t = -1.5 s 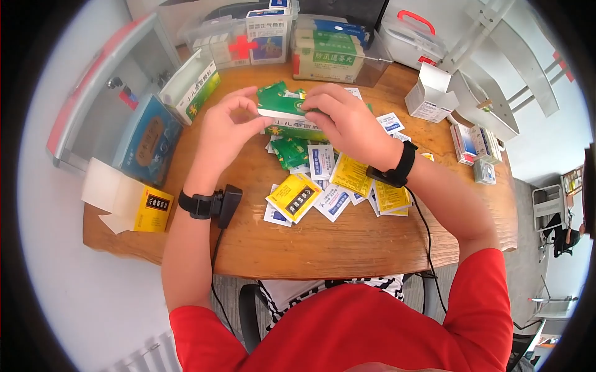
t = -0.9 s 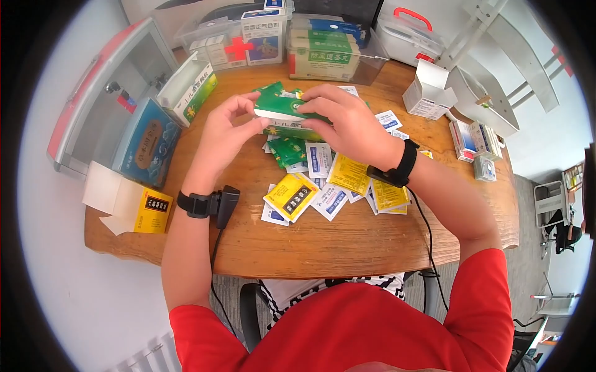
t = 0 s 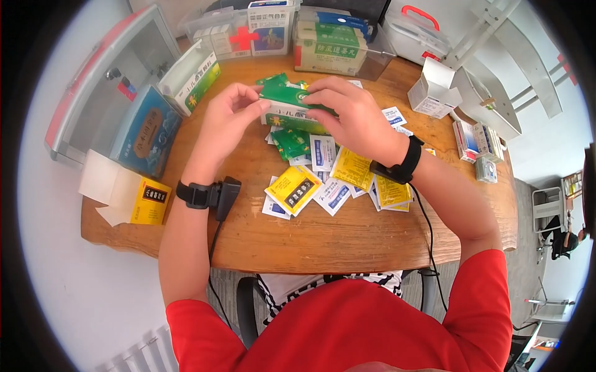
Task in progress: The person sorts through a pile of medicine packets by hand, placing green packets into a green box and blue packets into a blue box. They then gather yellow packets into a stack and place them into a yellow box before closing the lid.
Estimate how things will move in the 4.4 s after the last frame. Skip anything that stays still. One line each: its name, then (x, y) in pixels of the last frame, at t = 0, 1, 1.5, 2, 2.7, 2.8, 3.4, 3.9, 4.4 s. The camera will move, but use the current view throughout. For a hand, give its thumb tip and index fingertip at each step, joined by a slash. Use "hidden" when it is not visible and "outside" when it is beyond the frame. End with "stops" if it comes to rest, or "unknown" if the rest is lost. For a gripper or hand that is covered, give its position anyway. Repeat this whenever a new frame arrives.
closed green and white medicine box: (293, 110) (272, 89) (252, 59) (256, 57) stops
open green and white medicine box: (190, 78) (190, 78) (190, 78) (190, 78) (201, 77) (199, 78) (217, 84) (236, 116) (307, 111)
small stack of yellow packets: (392, 192) (392, 192) (392, 192) (392, 192) (392, 192) (392, 192) (405, 191) (432, 201) (450, 208)
left hand: (264, 102)/(257, 103) (250, 102)/(246, 99) (217, 80)/(209, 74) (191, 80)/(192, 74) (195, 68)/(176, 44) (195, 70)/(177, 46) (204, 88)/(198, 40) (218, 122)/(210, 70) (321, 165)/(307, 105)
right hand: (314, 114)/(312, 104) (296, 80)/(288, 68) (263, 45)/(261, 42) (274, 82)/(272, 62) (447, 166)/(440, 155) (443, 173)/(437, 161) (410, 222)/(410, 195) (422, 220)/(424, 202) (412, 157)/(413, 134)

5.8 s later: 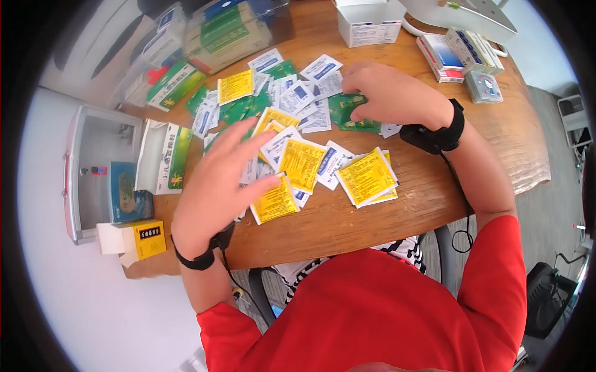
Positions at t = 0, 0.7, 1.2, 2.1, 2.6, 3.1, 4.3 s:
stack of green packets: hidden (222, 144) (219, 136) (218, 130) (262, 142) (259, 130) (224, 192)
bunch of green packets: (353, 112) (376, 80) (385, 58) (320, 171) (324, 166) (300, 114) (304, 118)
left hand: (269, 182)/(267, 135) (225, 165)/(209, 134) (209, 136)/(198, 140) (207, 120)/(205, 115) (261, 152)/(243, 133) (257, 143)/(245, 113) (232, 200)/(217, 178)
right hand: (355, 113)/(350, 93) (385, 85)/(371, 61) (393, 57)/(394, 41) (333, 172)/(320, 151) (332, 171)/(311, 147) (299, 118)/(305, 102) (306, 125)/(304, 114)

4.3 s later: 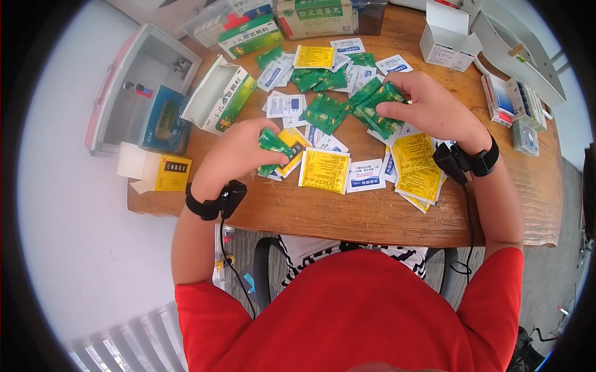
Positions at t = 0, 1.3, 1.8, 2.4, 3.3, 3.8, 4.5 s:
stack of green packets: (274, 149) (336, 111) (334, 111) (338, 101) (355, 121) (358, 131) (358, 132)
bunch of green packets: (378, 106) (419, 44) (462, 24) (376, 77) (369, 102) hidden hidden
left hand: (282, 158)/(272, 134) (343, 108)/(322, 91) (336, 126)/(328, 92) (339, 85)/(352, 86) (346, 82)/(374, 105) (367, 134)/(382, 124) (368, 135)/(385, 127)
right hand: (382, 112)/(380, 102) (426, 37)/(413, 42) (478, 15)/(460, 11) (381, 66)/(372, 74) (370, 111)/(364, 95) (363, 108)/(357, 103) (362, 110)/(357, 109)

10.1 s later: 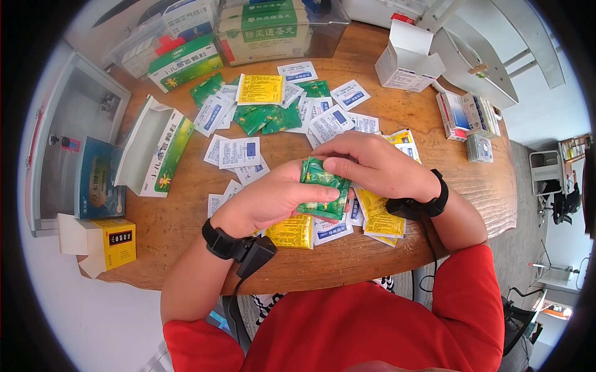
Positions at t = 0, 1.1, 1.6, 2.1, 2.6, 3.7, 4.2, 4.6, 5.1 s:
green packet: (314, 88) (314, 88) (314, 88) (314, 89) (316, 98) (339, 150) (331, 170) (327, 175) hidden
left hand: (339, 192)/(350, 177) (339, 192)/(350, 178) (339, 195)/(350, 179) (339, 198)/(350, 176) (338, 200)/(350, 188) (334, 186)/(346, 162) (340, 189)/(348, 166) stops

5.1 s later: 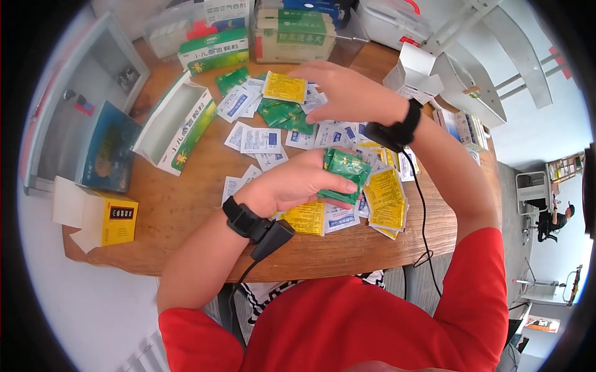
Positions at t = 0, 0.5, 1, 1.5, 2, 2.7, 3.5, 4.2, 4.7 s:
stack of green packets: (345, 175) (346, 177) (347, 180) (347, 179) (347, 179) (348, 180) (348, 181) (338, 159) (338, 173)
small bunch of green packets: (277, 113) (277, 113) (277, 113) (268, 99) (268, 107) (260, 107) (264, 101) (362, 92) (341, 147)
yellow packet: (285, 87) (305, 93) (325, 99) (327, 102) stops
left hand: (357, 187)/(364, 161) (355, 192)/(364, 164) (352, 198)/(366, 165) (351, 197)/(366, 166) (352, 198)/(367, 165) (353, 197)/(367, 168) (353, 198)/(367, 169) (351, 168)/(360, 147) (353, 161)/(360, 148)
right hand: (310, 109)/(296, 73) (325, 93)/(304, 76) (315, 122)/(315, 90) (271, 125)/(273, 79) (274, 125)/(282, 88) (257, 129)/(281, 98) (268, 123)/(285, 96) (348, 85)/(352, 85) (339, 161)/(336, 132)

